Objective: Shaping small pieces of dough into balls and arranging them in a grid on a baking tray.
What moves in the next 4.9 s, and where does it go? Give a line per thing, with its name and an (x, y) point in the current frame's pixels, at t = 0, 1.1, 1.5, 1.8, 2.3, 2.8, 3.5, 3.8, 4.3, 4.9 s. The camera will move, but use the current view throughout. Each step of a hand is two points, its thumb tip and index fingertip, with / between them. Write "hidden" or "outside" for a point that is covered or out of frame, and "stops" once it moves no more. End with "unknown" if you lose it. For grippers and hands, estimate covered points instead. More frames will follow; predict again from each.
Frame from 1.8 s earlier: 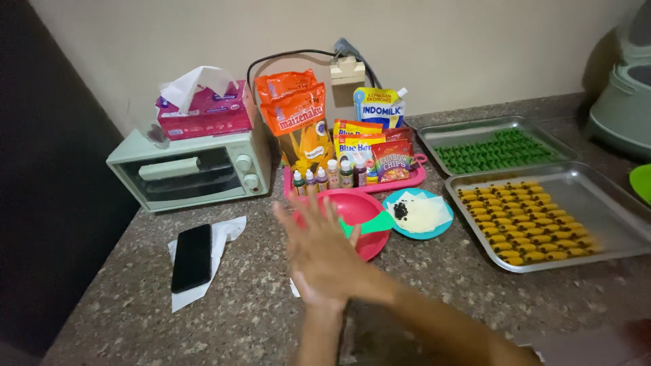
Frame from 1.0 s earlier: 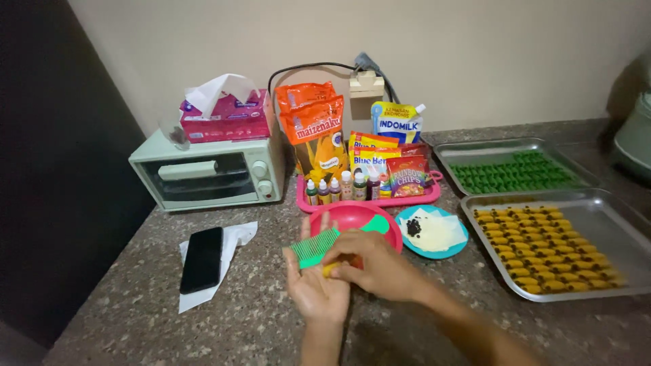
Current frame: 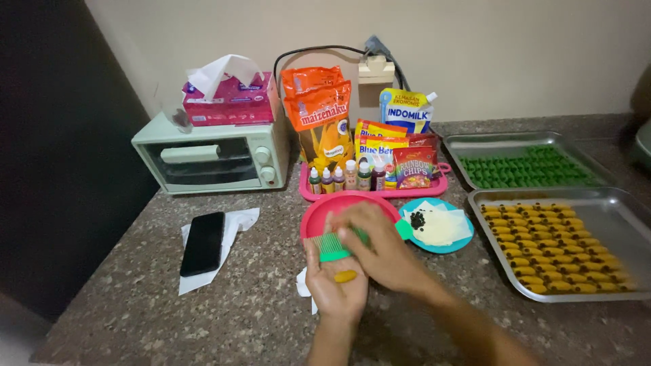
green plastic comb: (351, 242) (343, 241) (345, 242) (349, 240) (351, 248) (353, 244) (380, 262) (389, 260) (355, 245) (366, 257)
small yellow dough roll: (345, 276) (341, 271) (341, 271) (339, 269) (352, 282) (331, 261) (363, 256) (375, 254) (335, 253) (354, 252)
left hand: (310, 241)/(332, 216) (299, 241)/(321, 217) (303, 242)/(323, 216) (299, 245)/(322, 218) (308, 247)/(331, 222) (305, 246)/(328, 220) (359, 249)/(381, 214) (357, 247)/(375, 222) (314, 241)/(334, 216) (345, 245)/(370, 217)
right hand: (342, 233)/(334, 235) (337, 278)/(325, 267) (337, 273)/(335, 271) (333, 250)/(328, 242) (338, 237)/(331, 225) (329, 262)/(324, 254) (371, 203)/(355, 189) (383, 200)/(365, 186) (334, 259)/(329, 248) (351, 216)/(342, 214)

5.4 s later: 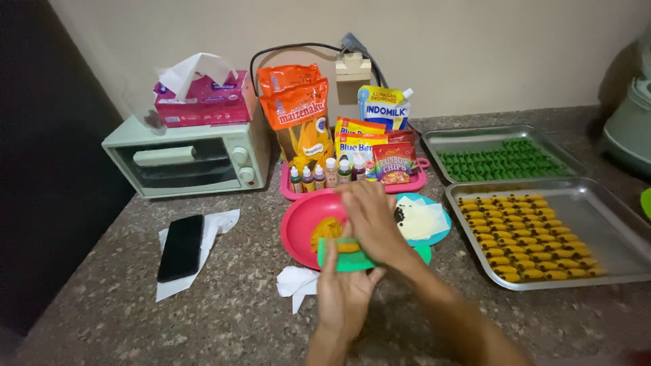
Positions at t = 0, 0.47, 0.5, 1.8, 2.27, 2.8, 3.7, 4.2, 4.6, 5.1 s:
green plastic comb: (364, 256) (334, 245) (333, 245) (356, 249) (365, 248) (378, 246) (363, 246) (372, 246) stops
small yellow dough roll: (347, 247) (314, 239) (313, 240) (332, 236) (342, 232) (356, 228) (351, 229) stops
left hand: (330, 240)/(355, 219) (296, 236)/(317, 211) (296, 236)/(317, 212) (318, 225)/(346, 221) (329, 221)/(357, 216) (349, 219)/(369, 219) (343, 220)/(363, 218) (343, 219)/(363, 215) (341, 220)/(370, 220) (341, 221)/(371, 222)
right hand: (348, 195)/(336, 200) (319, 246)/(313, 230) (318, 246)/(313, 232) (417, 211)/(412, 220) (414, 218)/(419, 220) (362, 212)/(363, 214) (346, 229)/(348, 223) (360, 217)/(356, 213) (415, 208)/(410, 210) (414, 214)/(413, 223)

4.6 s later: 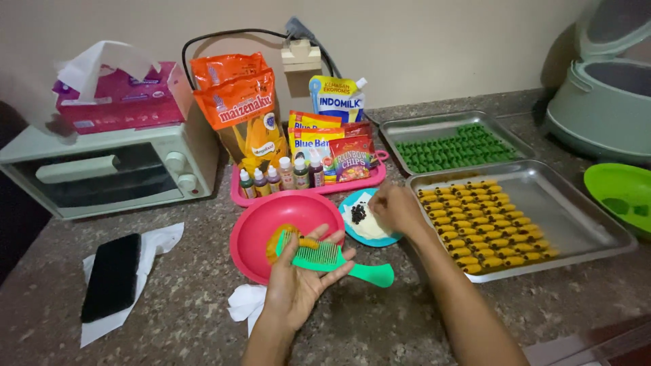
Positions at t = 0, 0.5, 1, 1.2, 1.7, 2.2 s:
green plastic comb: (332, 260) (331, 261) (325, 257) (308, 255) (303, 259) (309, 255)
left hand: (295, 232)/(327, 227) (294, 233)/(328, 228) (288, 233)/(315, 229) (286, 236)/(300, 228) (285, 238)/(301, 234) (285, 236)/(307, 227)
right hand: (377, 205)/(372, 208) (375, 212)/(375, 222) (324, 210)/(323, 212) (292, 237)/(292, 237) (284, 248)/(285, 249) (287, 246)/(284, 237)

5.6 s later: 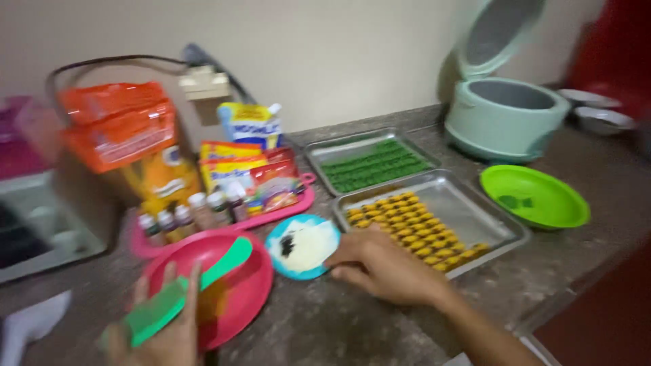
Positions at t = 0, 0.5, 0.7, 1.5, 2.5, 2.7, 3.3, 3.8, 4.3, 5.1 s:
green plastic comb: (183, 295) (152, 264) (170, 260) (182, 264) (179, 265) (181, 266) (176, 267) (187, 269) (184, 267) (213, 275)
small yellow dough ball: hidden hidden hidden hidden (172, 290) (153, 312) (156, 310) (168, 308) (148, 320) hidden
left hand: (127, 314)/(142, 274) (79, 297)/(110, 254) (105, 289)/(134, 249) (121, 292)/(148, 257) (110, 276)/(139, 245) (113, 274)/(143, 245) (115, 284)/(136, 251) (128, 283)/(148, 256) (118, 276)/(148, 247) (127, 280)/(153, 243)
right hand: (332, 273)/(327, 271) (209, 299)/(201, 274) (202, 308)/(193, 285) (197, 295)/(198, 285) (201, 299)/(174, 287) (190, 347)/(160, 329) (214, 305)/(214, 287) (208, 305)/(212, 302) (170, 329)/(147, 318) (227, 277)/(195, 236)

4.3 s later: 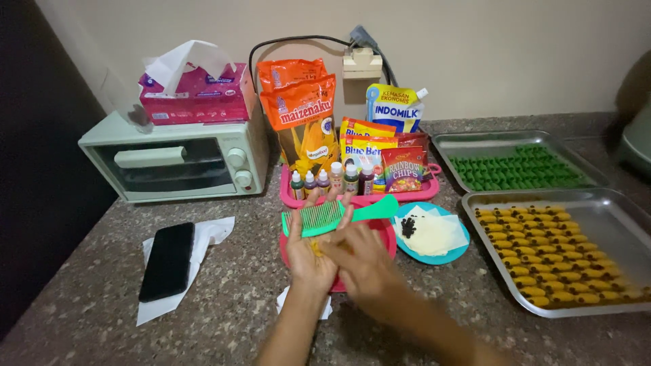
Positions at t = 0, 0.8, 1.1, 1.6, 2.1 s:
green plastic comb: (340, 216) (362, 229) (354, 230) (343, 217) (330, 221)
left hand: (295, 208)/(317, 192) (301, 214)/(321, 190) (296, 215)/(328, 196) (288, 213)/(315, 190) (281, 220)/(305, 198)
right hand: (336, 258)/(321, 244) (376, 233)/(356, 192) (302, 216)/(298, 175) (338, 206)/(330, 183) (354, 248)/(346, 234)

